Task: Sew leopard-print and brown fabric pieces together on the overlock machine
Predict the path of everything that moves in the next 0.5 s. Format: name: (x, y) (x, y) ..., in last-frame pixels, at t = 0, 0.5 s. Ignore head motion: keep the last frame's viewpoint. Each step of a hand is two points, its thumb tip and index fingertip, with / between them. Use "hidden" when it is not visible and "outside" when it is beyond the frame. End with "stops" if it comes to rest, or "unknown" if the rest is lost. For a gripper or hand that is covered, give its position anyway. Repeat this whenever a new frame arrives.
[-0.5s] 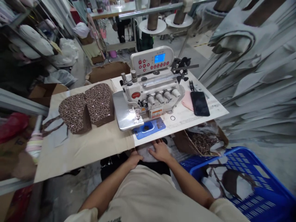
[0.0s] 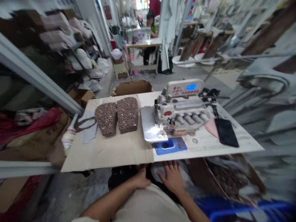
left hand: (151, 184)/(152, 166) (105, 132)/(107, 133)
right hand: (160, 172)/(163, 161) (156, 174)/(156, 164)

